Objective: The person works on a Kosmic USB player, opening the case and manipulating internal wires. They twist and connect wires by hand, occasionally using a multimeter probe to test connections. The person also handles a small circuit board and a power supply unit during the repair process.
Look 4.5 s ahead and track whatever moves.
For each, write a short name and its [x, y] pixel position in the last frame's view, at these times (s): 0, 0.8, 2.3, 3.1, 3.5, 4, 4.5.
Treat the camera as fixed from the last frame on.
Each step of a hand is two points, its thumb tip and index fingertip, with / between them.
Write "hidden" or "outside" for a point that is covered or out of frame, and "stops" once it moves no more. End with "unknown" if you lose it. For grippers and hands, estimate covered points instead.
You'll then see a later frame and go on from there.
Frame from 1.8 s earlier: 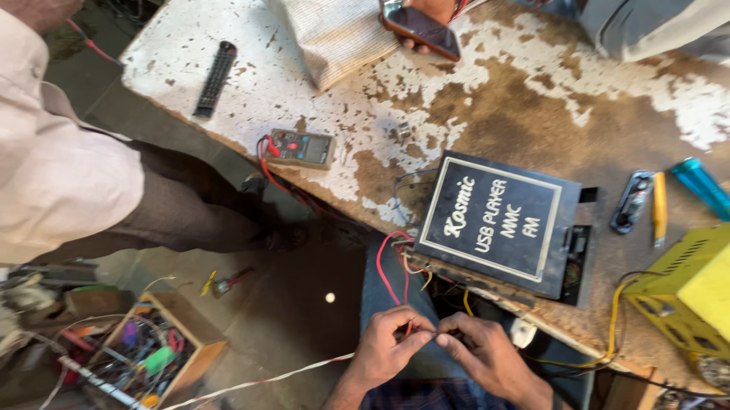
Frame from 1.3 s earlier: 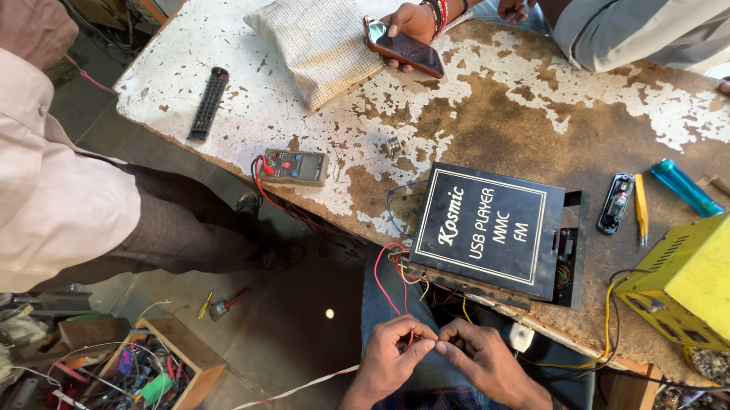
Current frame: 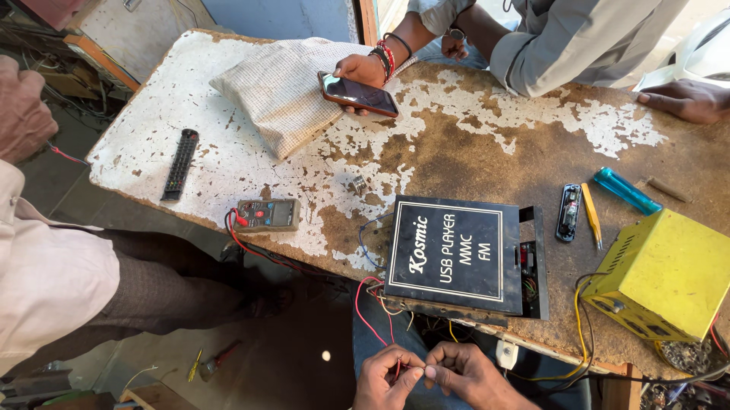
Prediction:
long twisted white cable: hidden hidden hidden hidden hidden outside [409, 404]
left hand: [422, 369]/[420, 367] [422, 369]/[419, 369] [419, 367]/[416, 365] [415, 364]/[413, 368] [424, 358]/[421, 363] [425, 375]/[425, 372] [421, 387]/[397, 369]
right hand: [427, 372]/[429, 375] [428, 375]/[433, 373] [429, 373]/[431, 366] [427, 369]/[428, 371] [436, 363]/[437, 370] [427, 353]/[421, 379] [409, 373]/[401, 383]

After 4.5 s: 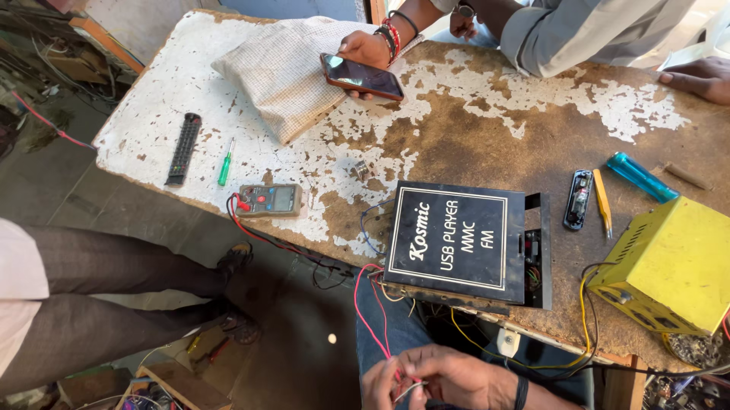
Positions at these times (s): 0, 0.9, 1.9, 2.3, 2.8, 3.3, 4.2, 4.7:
pair of red wires: [367, 305] [374, 313] [373, 307] [381, 299] [364, 295] stops
long twisted white cable: [407, 391] hidden hidden hidden [337, 403] hidden hidden hidden
left hand: [419, 374]/[395, 357] [397, 374]/[383, 378] [424, 383]/[412, 384] [383, 379]/[369, 378] [319, 366]/[313, 363] [338, 362]/[317, 346] [505, 361]/[502, 359] outside
right hand: [407, 361]/[399, 371] [412, 355]/[404, 356] [397, 365]/[400, 365] [408, 340]/[404, 353] [416, 350]/[417, 319] [446, 395]/[442, 348] outside outside

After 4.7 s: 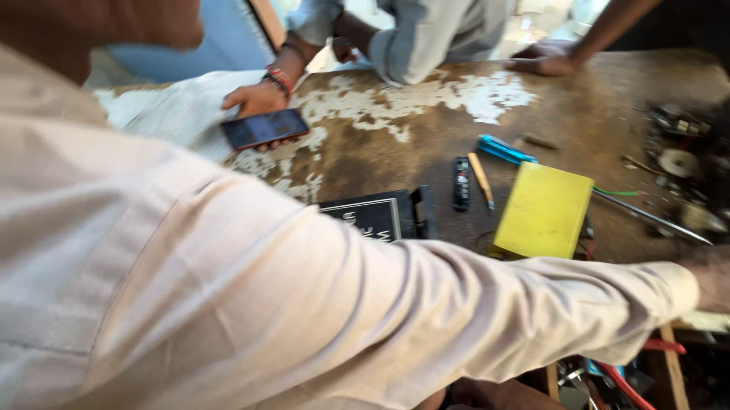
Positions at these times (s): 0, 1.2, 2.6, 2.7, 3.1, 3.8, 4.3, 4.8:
black Kosmic USB player: [371, 218] [371, 218] [371, 218] [371, 218] [369, 233] [333, 256] stops
left hand: [632, 324]/[626, 324] [388, 370]/[394, 364] [344, 356]/[323, 333] [356, 330]/[322, 300] [362, 286]/[348, 250] [311, 311]/[274, 273] [305, 316]/[262, 275] [305, 310]/[265, 274]
right hand: [440, 402]/[444, 392] outside/[413, 403] [440, 283]/[443, 252] [420, 283]/[416, 244] [405, 292]/[408, 260] [382, 365]/[375, 322] [372, 356]/[363, 318] [355, 336]/[378, 293]

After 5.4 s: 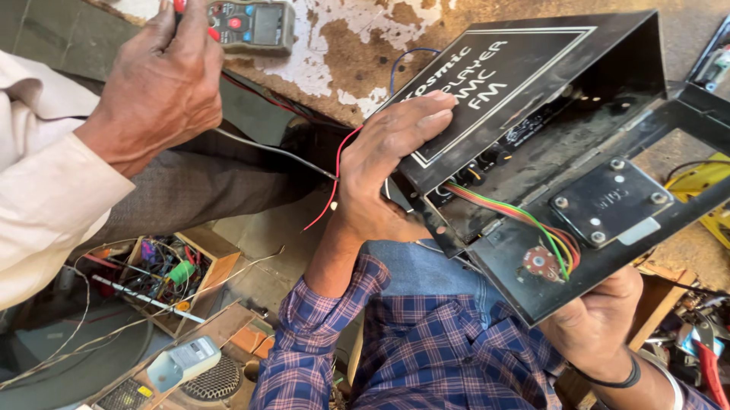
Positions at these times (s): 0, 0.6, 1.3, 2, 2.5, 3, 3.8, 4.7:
black Kosmic USB player: [508, 108] [508, 106] [520, 117] [509, 106] [516, 105] [510, 107] [505, 114] [497, 110]
left hand: [471, 202]/[442, 115] [470, 211]/[451, 119] [471, 215]/[454, 122] [465, 221]/[448, 124] [463, 220]/[441, 122] [465, 226]/[445, 126] [468, 225]/[445, 128] [465, 217]/[441, 121]
right hand: [543, 287]/[547, 264] [726, 239]/[620, 175] [697, 246]/[688, 150] [677, 249]/[725, 129] [677, 244]/outside [667, 248]/[698, 139] [666, 246]/[694, 122] [671, 242]/[629, 185]

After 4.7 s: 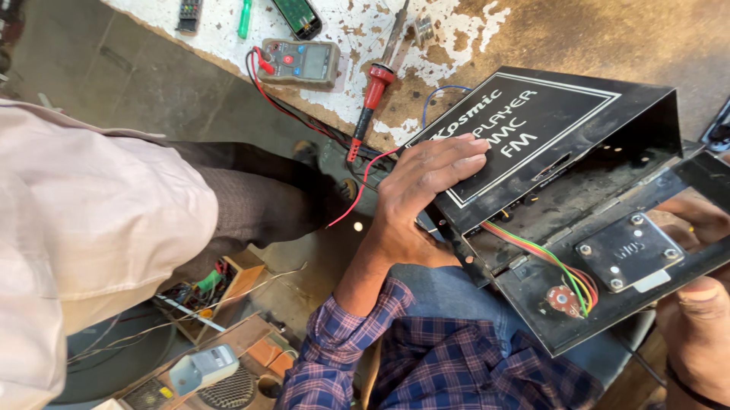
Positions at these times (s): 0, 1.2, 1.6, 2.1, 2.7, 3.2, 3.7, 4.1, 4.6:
black Kosmic USB player: [530, 154] [547, 167] [551, 173] stops
pair of red wires: [364, 184] [364, 184] [364, 184] [399, 174] [396, 181] [342, 176] [378, 136] [375, 138] [378, 169]
pair of short white wires: hidden [412, 196] [412, 196] [412, 196] [412, 196] [412, 196] [412, 196] [412, 196] [424, 184]
left hand: [494, 247]/[480, 159] [545, 239]/[568, 201] [384, 189]/[371, 158] [411, 183]/[407, 172] [382, 192]/[370, 192] [283, 156]/[276, 144] [341, 112]/[308, 44] [364, 131]/[297, 74] [421, 201]/[415, 186]
right hand: [690, 287]/[651, 233] [568, 250]/[595, 210] [541, 240]/[559, 207] [539, 232]/[554, 204] [537, 231]/[550, 198] [536, 230]/[551, 202] [537, 234]/[549, 202] [542, 228]/[558, 203] [543, 226]/[559, 205]

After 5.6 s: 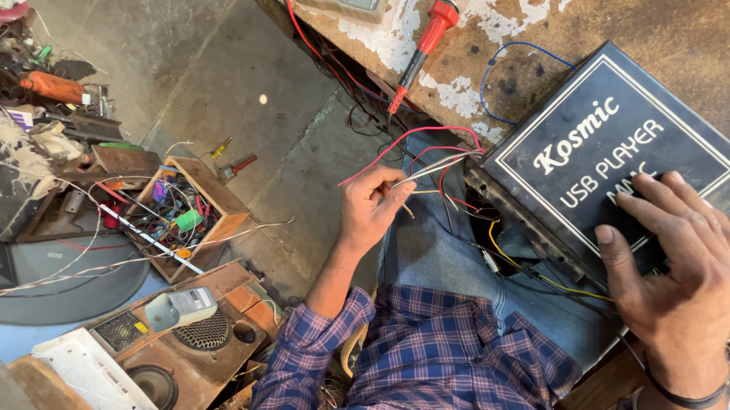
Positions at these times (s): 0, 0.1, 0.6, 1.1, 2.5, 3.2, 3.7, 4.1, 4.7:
pair of short white wires: [433, 169] [435, 169] [389, 134] [458, 177] stops
yellow power supply wire: [547, 281] [547, 281] [547, 281] [547, 281] [547, 281] [680, 310] [678, 304] [644, 331] [723, 365]
left hand: [408, 186]/[403, 186] [403, 188]/[401, 197] [282, 196]/[332, 151] [533, 263]/[532, 259] [515, 220]/[518, 213] [534, 266]/[507, 263] [511, 237]/[503, 251] [552, 282]/[542, 266] [382, 162]/[387, 189]
right hand: [604, 232]/[628, 210] [603, 231]/[626, 209] [605, 232]/[630, 208] [621, 244]/[645, 222] [507, 268]/[543, 245] [546, 277]/[543, 296] [543, 281]/[523, 270] [507, 286]/[506, 271] [567, 361]/[573, 359]

